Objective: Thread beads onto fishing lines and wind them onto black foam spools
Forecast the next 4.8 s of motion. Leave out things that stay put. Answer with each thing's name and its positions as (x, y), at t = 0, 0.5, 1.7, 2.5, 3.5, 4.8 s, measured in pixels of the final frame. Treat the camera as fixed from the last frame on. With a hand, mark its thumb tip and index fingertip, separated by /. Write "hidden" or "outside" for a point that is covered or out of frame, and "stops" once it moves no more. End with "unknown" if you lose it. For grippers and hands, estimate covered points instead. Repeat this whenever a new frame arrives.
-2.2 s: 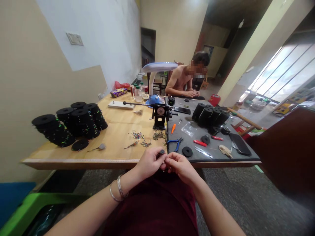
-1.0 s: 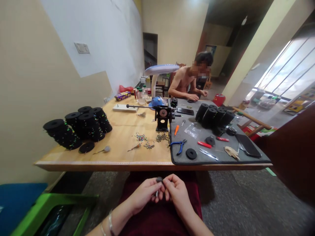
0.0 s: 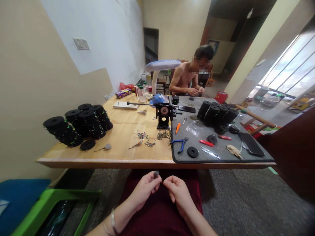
left hand: (163, 178)/(160, 182) (163, 177)/(160, 182) (165, 179)/(160, 184) (163, 178)/(160, 184) (163, 181)/(159, 188) (165, 180)/(162, 185)
right hand: (164, 180)/(166, 185) (160, 184)/(163, 190) (161, 182)/(164, 188) (160, 185)/(163, 191) (163, 180)/(165, 184) (164, 177)/(166, 181)

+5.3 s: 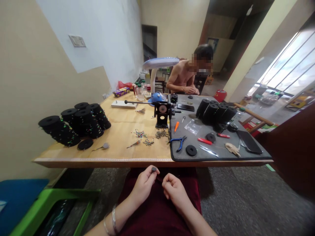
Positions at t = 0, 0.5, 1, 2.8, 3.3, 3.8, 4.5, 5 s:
dark bead bundle on wire threaders: (154, 170) (146, 166) (154, 170) (125, 135) stops
light grey bead bundle on wire threaders: (104, 146) (104, 146) (104, 146) (102, 145) (128, 166) (153, 176) (156, 176) (154, 178)
left hand: (158, 171)/(158, 175) (151, 168)/(152, 168) (162, 178)/(161, 177) (101, 145)/(107, 141) (132, 166)/(132, 164) (158, 181)/(158, 181) (161, 180)/(161, 182) (164, 182)/(161, 186)

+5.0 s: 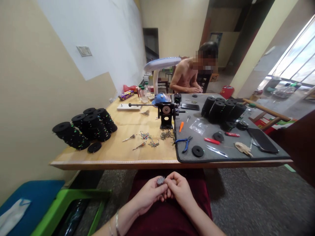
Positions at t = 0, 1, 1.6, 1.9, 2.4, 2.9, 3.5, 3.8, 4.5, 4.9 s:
light grey bead bundle on wire threaders: (160, 181) (162, 183) (157, 177) (156, 176) (155, 176) (157, 179) (157, 177) (157, 178) (160, 179) (156, 179)
left hand: (171, 185)/(168, 189) (172, 187)/(170, 190) (166, 177)/(162, 182) (165, 176)/(161, 181) (165, 176)/(161, 181) (168, 179)/(164, 185) (166, 178)/(163, 183) (166, 178)/(163, 183) (168, 181)/(165, 185) (167, 180)/(165, 185)

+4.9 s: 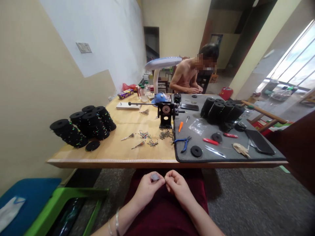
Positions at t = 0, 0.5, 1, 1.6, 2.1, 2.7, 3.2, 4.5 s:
light grey bead bundle on wire threaders: (155, 178) (153, 177) (148, 170) (146, 163) (121, 148) stops
silver thread snips: (215, 152) (215, 152) (215, 152) (215, 152) (215, 152) (215, 152) (210, 149) (180, 177)
left hand: (165, 179)/(163, 184) (162, 182)/(156, 185) (158, 173)/(154, 175) (154, 164)/(151, 167) (118, 151)/(122, 145) (174, 174)/(173, 178) (172, 173)/(170, 175) (176, 180)/(173, 185)
right hand: (165, 177)/(167, 181) (167, 184)/(166, 190) (173, 180)/(169, 185) (163, 172)/(167, 179) (168, 170)/(167, 176) (171, 175)/(171, 180) (214, 157)/(211, 153) (180, 179)/(180, 184)

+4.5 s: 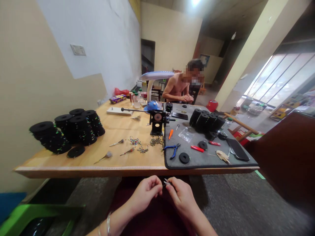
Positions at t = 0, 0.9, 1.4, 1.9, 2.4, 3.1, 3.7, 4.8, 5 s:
silver thread snips: (168, 182) (195, 157) (201, 160) stops
left hand: (164, 185)/(161, 190) (165, 186)/(161, 191) (148, 173)/(149, 178) (115, 173)/(117, 174) (125, 182)/(131, 178) (128, 179)/(131, 166) (130, 177)/(132, 168) (148, 172)/(151, 172) (152, 173)/(150, 179)
right hand: (168, 185)/(167, 190) (196, 159)/(196, 155) (149, 175)/(147, 181) (139, 168)/(138, 171) (133, 166)/(133, 168) (138, 166)/(137, 168) (153, 166)/(151, 167) (153, 171)/(152, 174) (158, 175)/(154, 177)

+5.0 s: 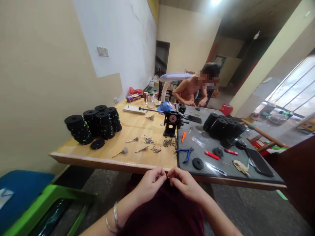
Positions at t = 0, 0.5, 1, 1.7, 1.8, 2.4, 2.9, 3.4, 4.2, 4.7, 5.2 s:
thin fishing line with beads: hidden (171, 180) (171, 181) (171, 178) (171, 178) (171, 182) (177, 181) (181, 183) (183, 186) hidden hidden
left hand: (167, 176)/(165, 181) (170, 180)/(167, 184) (171, 180)/(167, 185) (168, 176)/(164, 182) (168, 177)/(164, 182) (167, 184)/(167, 184) (174, 184)/(172, 184) (182, 185)/(179, 186) (182, 188)/(181, 188) (184, 185)/(181, 188) (187, 184)/(181, 188)
right hand: (173, 179)/(168, 180) (177, 181)/(175, 184) (177, 183)/(176, 185) (182, 182)/(179, 181) (181, 181)/(179, 180) (179, 179)/(174, 178) (186, 183)/(178, 178) (188, 182)/(184, 181) (188, 186)/(186, 188) stops

